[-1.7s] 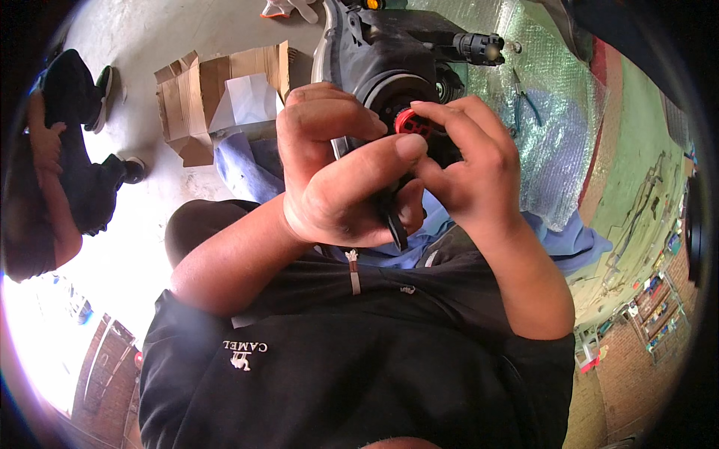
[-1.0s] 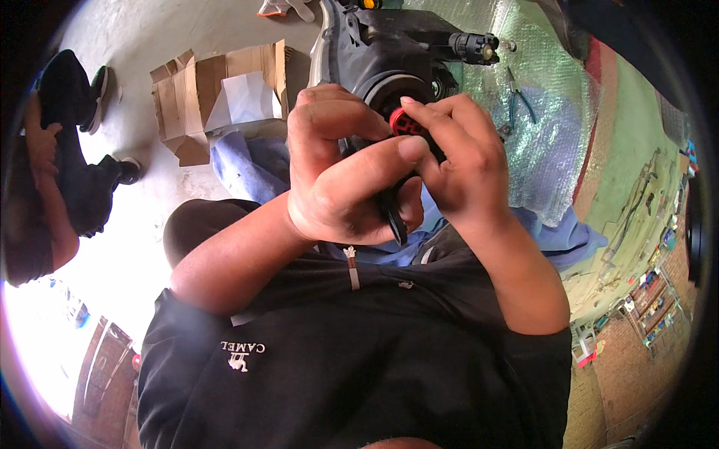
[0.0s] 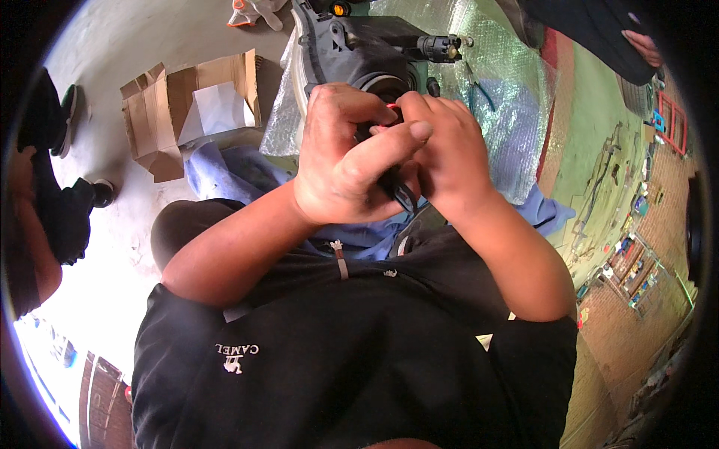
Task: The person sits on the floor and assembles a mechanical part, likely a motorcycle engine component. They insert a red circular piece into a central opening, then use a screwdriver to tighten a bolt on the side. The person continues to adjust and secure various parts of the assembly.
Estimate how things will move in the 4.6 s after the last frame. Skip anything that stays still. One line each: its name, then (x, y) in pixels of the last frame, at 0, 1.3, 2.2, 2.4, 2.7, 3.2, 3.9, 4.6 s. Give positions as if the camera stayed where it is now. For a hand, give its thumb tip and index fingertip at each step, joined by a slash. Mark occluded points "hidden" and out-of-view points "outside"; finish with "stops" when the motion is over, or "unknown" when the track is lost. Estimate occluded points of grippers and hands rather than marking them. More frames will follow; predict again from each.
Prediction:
black headlight housing: (362, 74) (375, 78) (374, 76) (372, 75) (372, 73) (371, 75) (371, 77) (384, 71)
LED bulb with red round cap: (393, 109) (390, 106) (386, 106) (386, 106) (385, 108) (386, 106) (423, 109) (468, 116)
left hand: (408, 163)/(431, 125) (400, 148)/(425, 120) (395, 152)/(427, 118) (395, 151)/(427, 116) (396, 152)/(425, 117) (395, 151)/(425, 115) (391, 145)/(422, 109) (406, 156)/(424, 100)
right hand: (375, 128)/(408, 121) (370, 124)/(406, 119) (376, 129)/(400, 109) (382, 130)/(403, 106) (382, 133)/(402, 110) (375, 129)/(400, 114) (384, 130)/(401, 109) (448, 137)/(466, 96)

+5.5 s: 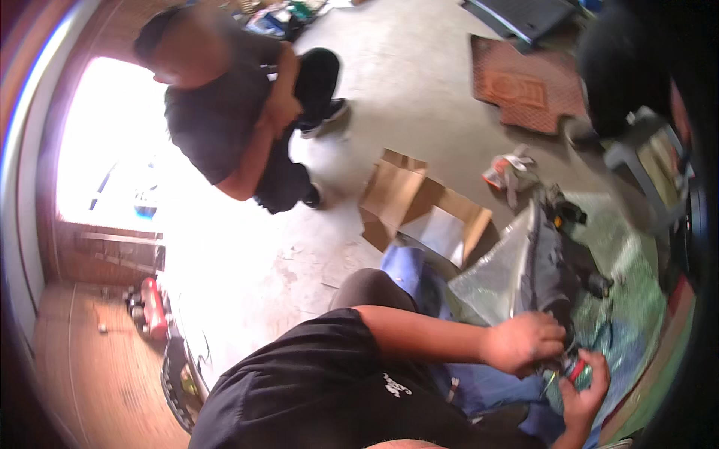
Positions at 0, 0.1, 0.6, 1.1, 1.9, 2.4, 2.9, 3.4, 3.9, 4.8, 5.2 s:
black headlight housing: (554, 281) (554, 272) (561, 291) (568, 301) (564, 291) (561, 290) (557, 284) stops
LED bulb with red round cap: (575, 369) (576, 367) (560, 365) (581, 325) (574, 336) (546, 316) (542, 311) (541, 309) (544, 313) stops
left hand: (534, 373)/(551, 350) (544, 370)/(553, 351) (532, 369)/(540, 351) (529, 358)/(547, 310) (525, 362)/(547, 304) (519, 367)/(548, 304) (518, 368)/(548, 304) (518, 370)/(547, 306) (519, 379)/(555, 310) (526, 382)/(551, 325) (529, 379)/(553, 318)
right hand: (556, 380)/(583, 355) (561, 378)/(584, 354) (547, 381)/(568, 364) (577, 343)/(593, 321) (563, 345)/(584, 320) (536, 330)/(554, 311) (530, 318)/(549, 309) (531, 315)/(549, 316) (531, 312)/(549, 316) stops

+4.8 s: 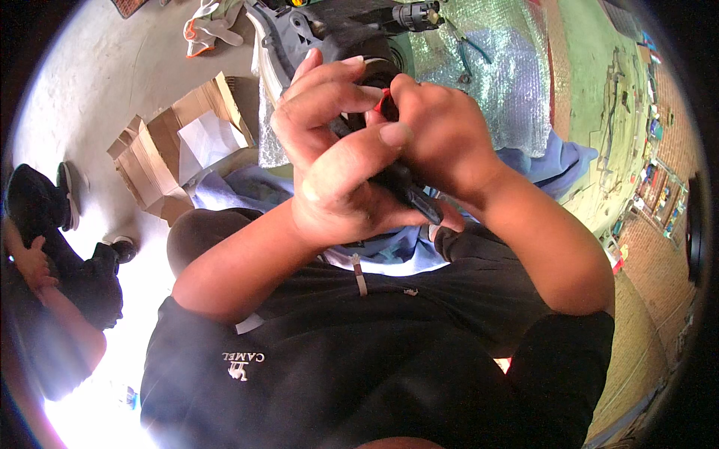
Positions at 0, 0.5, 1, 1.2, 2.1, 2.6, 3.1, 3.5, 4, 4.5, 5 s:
black headlight housing: (346, 62) (355, 60) (362, 57) (366, 55) (376, 55) (427, 86) (403, 76) (407, 68) (402, 61) (407, 60) (397, 58)
LED bulb with red round cap: (386, 104) (387, 99) (385, 96) (387, 95) (387, 92) (419, 102) (400, 104) (379, 98) (378, 92) (375, 92) (383, 87)
left hand: (450, 225)/(404, 141) (450, 217)/(397, 128) (451, 204)/(385, 107) (455, 209)/(399, 117) (442, 193)/(382, 91) (417, 200)/(308, 111) (403, 206)/(261, 115) (418, 188)/(297, 96) (420, 173)/(302, 82) (420, 170)/(305, 77) (435, 169)/(328, 76)
right hand: (368, 118)/(396, 107) (367, 115)/(400, 106) (360, 108)/(399, 93) (358, 106)/(401, 95) (355, 108)/(396, 92) (486, 122)/(499, 118) (386, 128)/(387, 81) (375, 116)/(387, 86) (379, 108)/(393, 73) (359, 109)/(390, 82) (364, 102)/(396, 77)

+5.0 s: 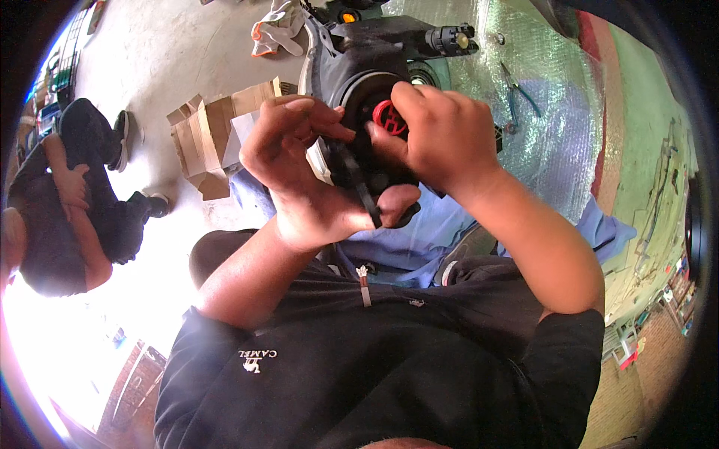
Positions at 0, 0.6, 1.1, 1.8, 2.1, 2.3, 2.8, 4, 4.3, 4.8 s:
black headlight housing: (371, 88) (391, 104) (409, 105) (357, 109) (364, 119) (366, 118) (380, 121) (343, 136) stops
LED bulb with red round cap: (390, 118) (384, 115) (381, 128) (311, 162) (323, 175) (340, 176) (380, 188) (398, 182) (403, 179) (410, 176)
small bulb with grey socket: (498, 39) (498, 39) (498, 39) (498, 39) (498, 39) (506, 46) outside (312, 58) (314, 57) hidden
left hand: (410, 203)/(292, 102) (376, 184)/(256, 102) (353, 219)/(260, 131) (273, 231)/(240, 187) (305, 265)/(259, 206) (321, 249)/(278, 206) (385, 240)/(331, 212) (432, 219)/(372, 193) (440, 219)/(383, 190) (441, 220)/(399, 187)
right hand: (369, 129)/(405, 110) (401, 76)/(444, 76) (516, 87)/(524, 91) (468, 78)/(471, 65) (495, 48)/(499, 35) (500, 50)/(505, 45) (454, 9)/(439, 2) (333, 47)/(335, 31) (334, 47)/(334, 30) (328, 47)/(336, 31)

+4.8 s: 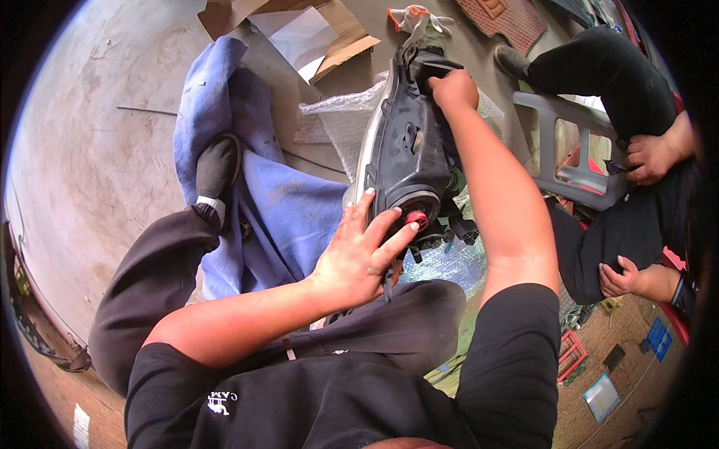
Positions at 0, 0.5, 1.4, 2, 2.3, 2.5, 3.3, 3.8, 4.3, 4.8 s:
black headlight housing: (412, 152) (412, 153) (414, 150) (418, 150) (420, 153) (420, 151) (459, 178) (439, 133) (424, 128) (375, 109)
LED bulb with red round cap: (417, 220) (420, 221) (421, 220) (424, 220) (424, 225) (420, 220) (454, 154) (449, 90) (401, 98) (310, 101)
left hand: (390, 263)/(417, 222) (391, 263)/(416, 231) (400, 259)/(424, 229) (404, 256)/(428, 228) (405, 259)/(427, 232) (398, 253)/(420, 224) (426, 145)/(462, 108) (438, 77)/(467, 48) (359, 98)/(383, 76) (267, 124)/(284, 83)
right hand: (430, 83)/(445, 85) (435, 90)/(446, 87) (444, 82)/(444, 85) (447, 84)/(456, 85) (448, 87)/(457, 88) (455, 88)/(455, 87) (491, 239)/(492, 234) (428, 253)/(432, 247) (423, 235)/(423, 229) (421, 236)/(422, 233)

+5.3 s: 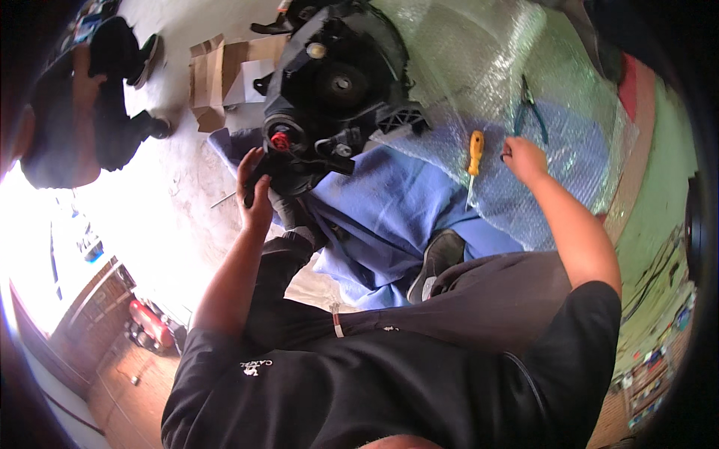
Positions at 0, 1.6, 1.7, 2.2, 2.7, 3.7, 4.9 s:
black headlight housing: (328, 92) (328, 93) (327, 91) (335, 82) (335, 80) (320, 77) (336, 71)
LED bulb with red round cap: (280, 140) (278, 137) (277, 132) (295, 120) (287, 117) (302, 112) (302, 120)
small black round socket: (504, 156) hidden hidden (484, 105) (492, 123) (390, 148) (400, 160)
left hand: (265, 180)/(255, 151) (261, 177)/(252, 150) (258, 175)/(250, 148) (269, 168)/(251, 135) (262, 165)/(247, 132) (278, 164)/(249, 126) (278, 172)/(250, 134)
right hand: (506, 156)/(510, 150) (486, 124)/(495, 129) (485, 131)/(493, 131) (479, 117)/(481, 110) (491, 133)/(490, 123) (385, 135)/(383, 96) (387, 188)/(405, 176)

